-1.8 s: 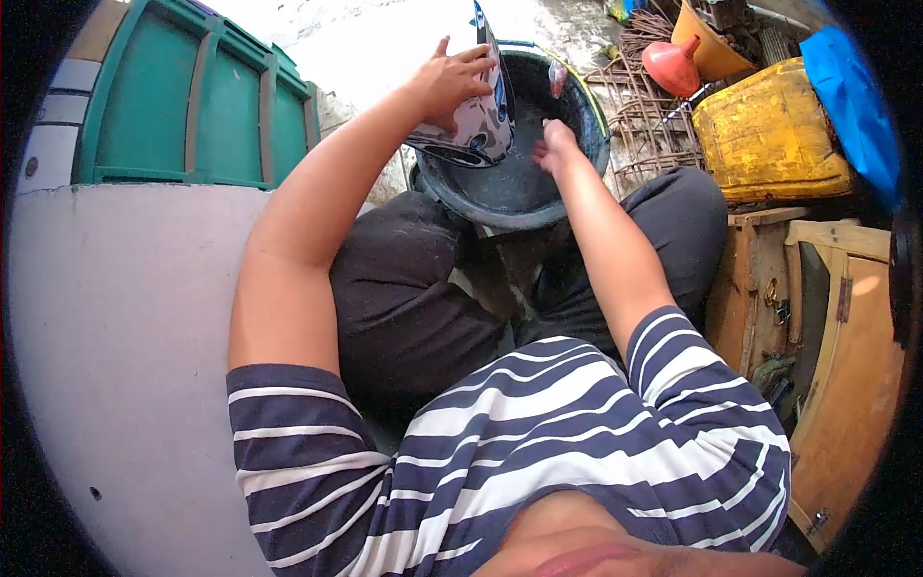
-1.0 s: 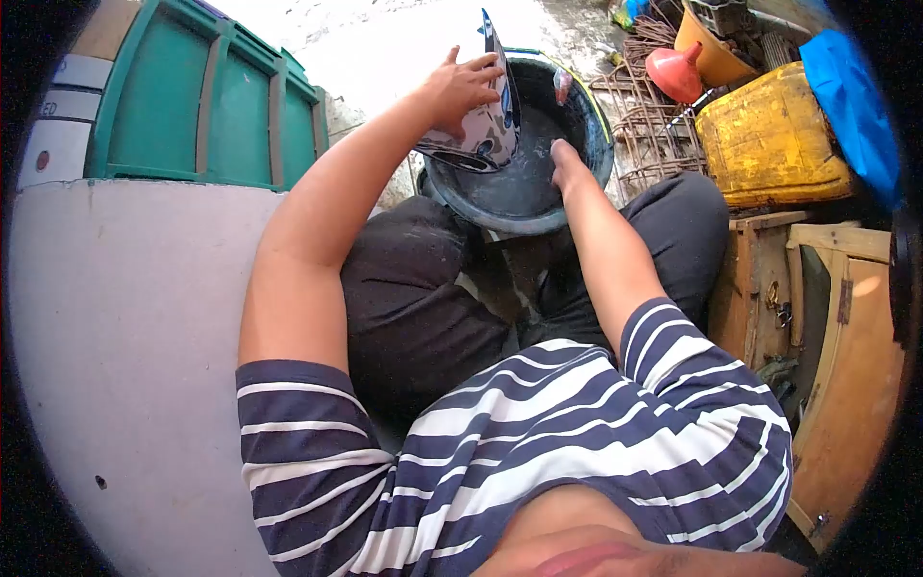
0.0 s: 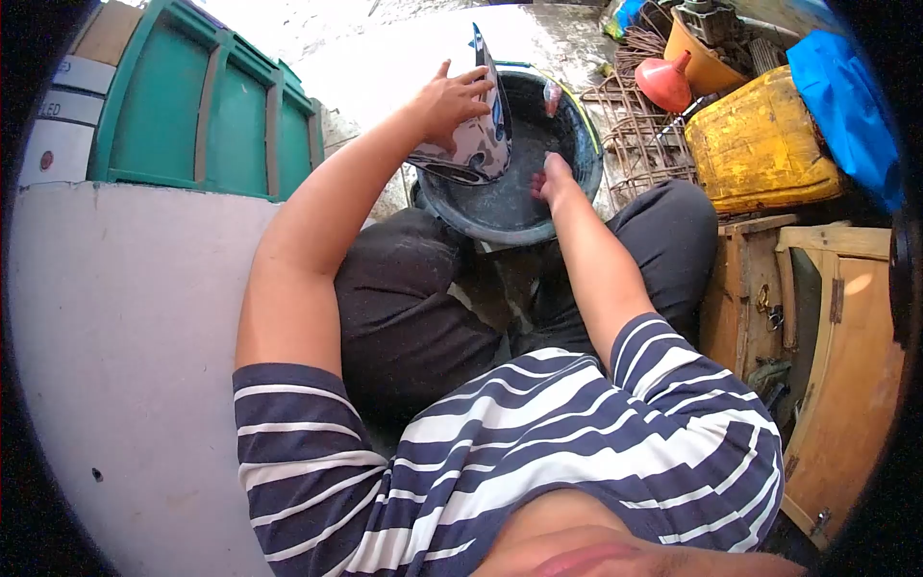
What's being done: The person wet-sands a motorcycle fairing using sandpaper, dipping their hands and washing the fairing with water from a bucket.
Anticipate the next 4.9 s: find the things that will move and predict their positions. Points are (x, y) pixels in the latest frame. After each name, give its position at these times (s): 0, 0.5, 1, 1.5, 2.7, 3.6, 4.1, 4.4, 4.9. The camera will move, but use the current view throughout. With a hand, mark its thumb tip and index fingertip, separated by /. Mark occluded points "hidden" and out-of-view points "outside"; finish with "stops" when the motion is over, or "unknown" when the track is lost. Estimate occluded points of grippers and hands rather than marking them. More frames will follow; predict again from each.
right hand: (546, 150)/(537, 162) (556, 132)/(528, 143) (551, 127)/(528, 125) (546, 128)/(519, 128) (539, 139)/(517, 139) (533, 143)/(516, 155) (542, 150)/(529, 158) (555, 129)/(525, 133) (556, 118)/(520, 121)

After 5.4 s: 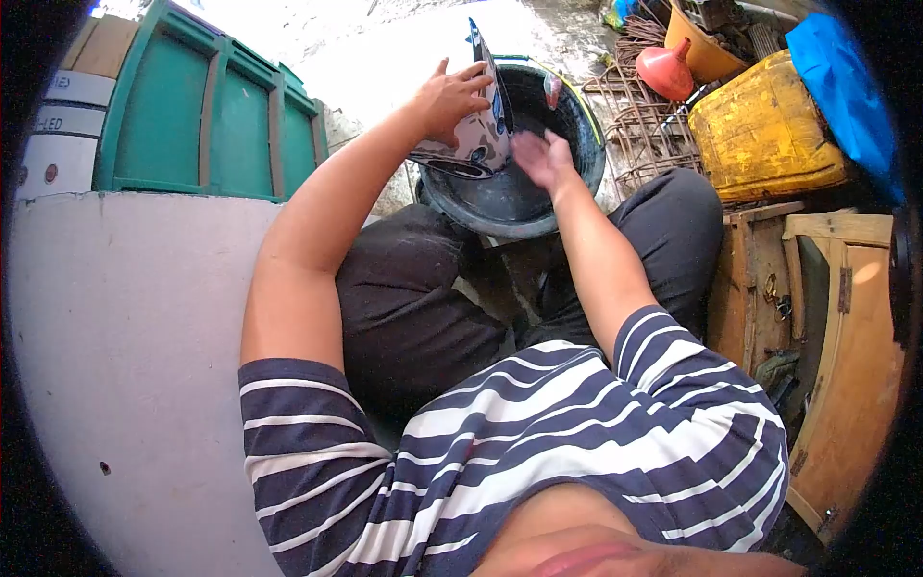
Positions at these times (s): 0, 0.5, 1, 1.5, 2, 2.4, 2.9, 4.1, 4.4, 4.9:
right hand: (543, 130)/(521, 132) (538, 141)/(526, 151) (542, 140)/(531, 152) (549, 132)/(530, 140) (549, 118)/(524, 116) (529, 138)/(521, 151) (539, 141)/(529, 154) (534, 142)/(522, 155) (525, 129)/(499, 144) (523, 121)/(494, 137)

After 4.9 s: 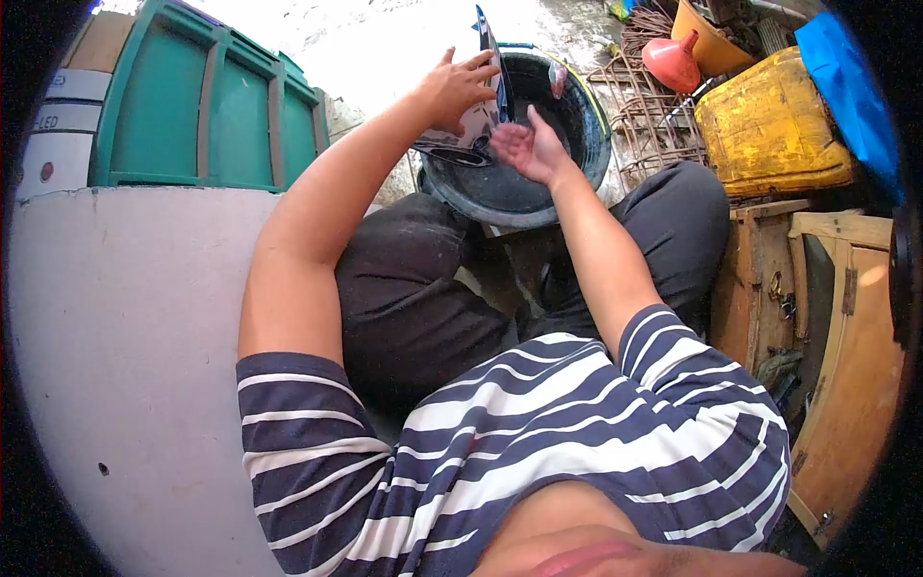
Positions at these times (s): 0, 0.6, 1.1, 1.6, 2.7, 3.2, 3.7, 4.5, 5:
grey and blue motorcycle fairing: (473, 120) (475, 119) (478, 120) (478, 121) (478, 121) (480, 118) (494, 122) stops
left hand: (452, 132)/(492, 95) (452, 131)/(491, 94) (452, 134)/(490, 97) (452, 134)/(492, 96) (456, 130)/(488, 93) (449, 126)/(478, 77) (468, 132)/(496, 84) (483, 134)/(503, 84) (482, 137)/(499, 73)
right hand: (527, 110)/(497, 126) (544, 111)/(504, 126) (534, 134)/(522, 148) (538, 124)/(530, 143) (523, 119)/(518, 131) (533, 116)/(541, 134) (568, 119)/(578, 141) (578, 103)/(590, 117) (551, 75)/(570, 69)

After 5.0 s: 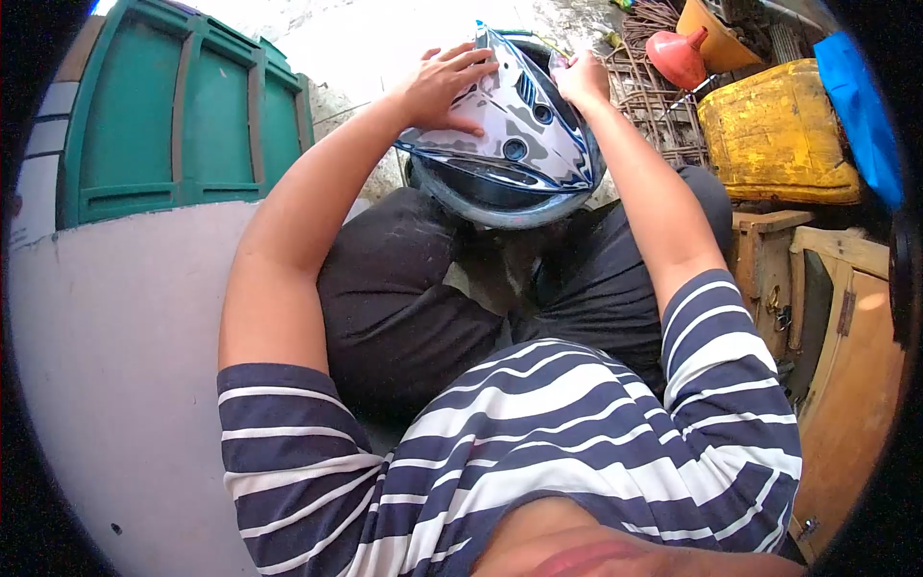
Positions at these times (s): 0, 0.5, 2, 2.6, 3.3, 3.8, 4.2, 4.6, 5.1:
small piece of sandpaper: (560, 66) (536, 91) (512, 95) (520, 94) (533, 92) (519, 88) (517, 90) (513, 93) (519, 100)
right hand: (552, 65)/(572, 60) (558, 92)/(531, 78) (523, 101)/(516, 94) (531, 93)/(531, 82) (537, 91)/(531, 90) (523, 95)/(518, 86) (520, 94)/(517, 88) (519, 99)/(512, 93) (530, 112)/(522, 107)

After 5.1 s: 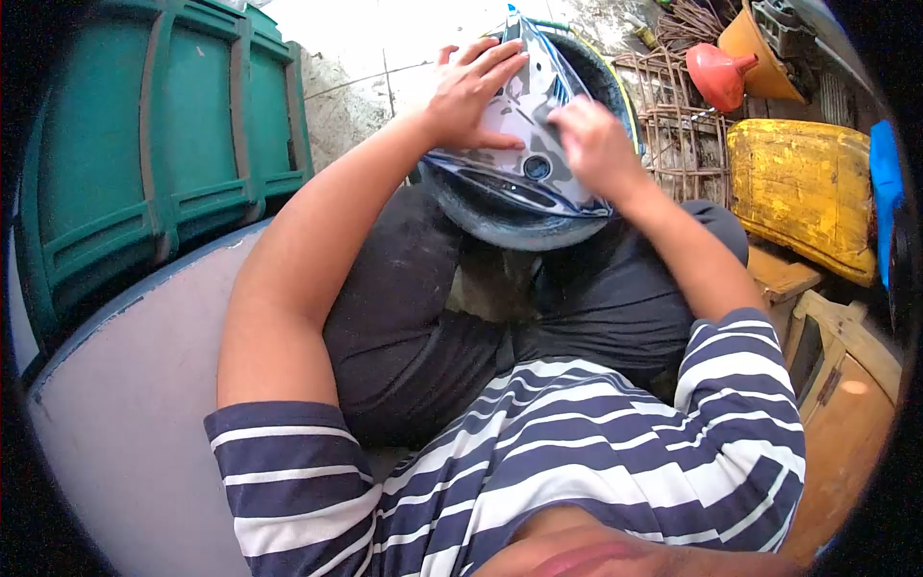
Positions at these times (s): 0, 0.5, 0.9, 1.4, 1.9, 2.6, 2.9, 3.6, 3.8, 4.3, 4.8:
small piece of sandpaper: (552, 115) (542, 110) (535, 110) (532, 107) (535, 107) (547, 111) (534, 107) (549, 106) (535, 103) (545, 109) (534, 106)
left hand: (517, 143)/(525, 54) (518, 139)/(528, 53) (518, 139)/(529, 53) (518, 141)/(530, 55) (517, 140)/(528, 52) (514, 139)/(529, 55) (516, 141)/(529, 54) (515, 140)/(526, 56) (514, 140)/(529, 56) (517, 141)/(531, 57) (517, 136)/(543, 62)
right hand: (562, 129)/(552, 121) (551, 129)/(545, 120) (551, 137)/(536, 127) (542, 137)/(538, 126) (543, 133)/(536, 129) (553, 130)/(548, 123) (543, 139)/(537, 133) (565, 129)/(558, 119) (552, 132)/(544, 124) (555, 127)/(550, 118) (546, 136)/(540, 127)

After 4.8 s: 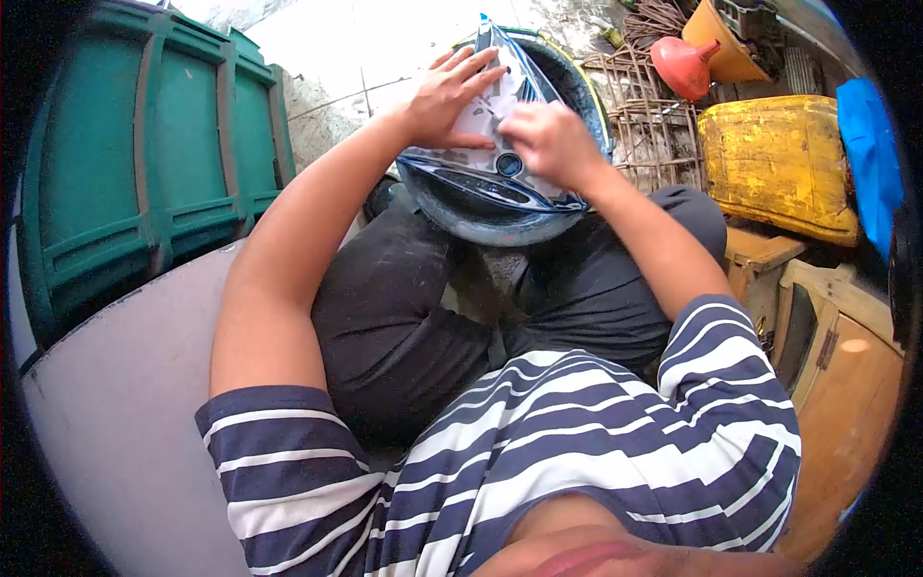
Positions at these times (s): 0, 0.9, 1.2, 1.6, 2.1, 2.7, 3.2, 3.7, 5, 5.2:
small piece of sandpaper: (502, 108) (521, 106) (504, 108) (521, 106) (520, 108) (504, 111) (505, 109) (508, 110) (505, 111) (522, 101)
right hand: (515, 135)/(510, 127) (517, 122)/(515, 116) (506, 131)/(508, 126) (518, 117)/(520, 113) (523, 115)/(522, 111) (510, 136)/(508, 131) (509, 128)/(511, 124) (515, 123)/(514, 117) (510, 131)/(506, 126) (518, 121)/(513, 115)

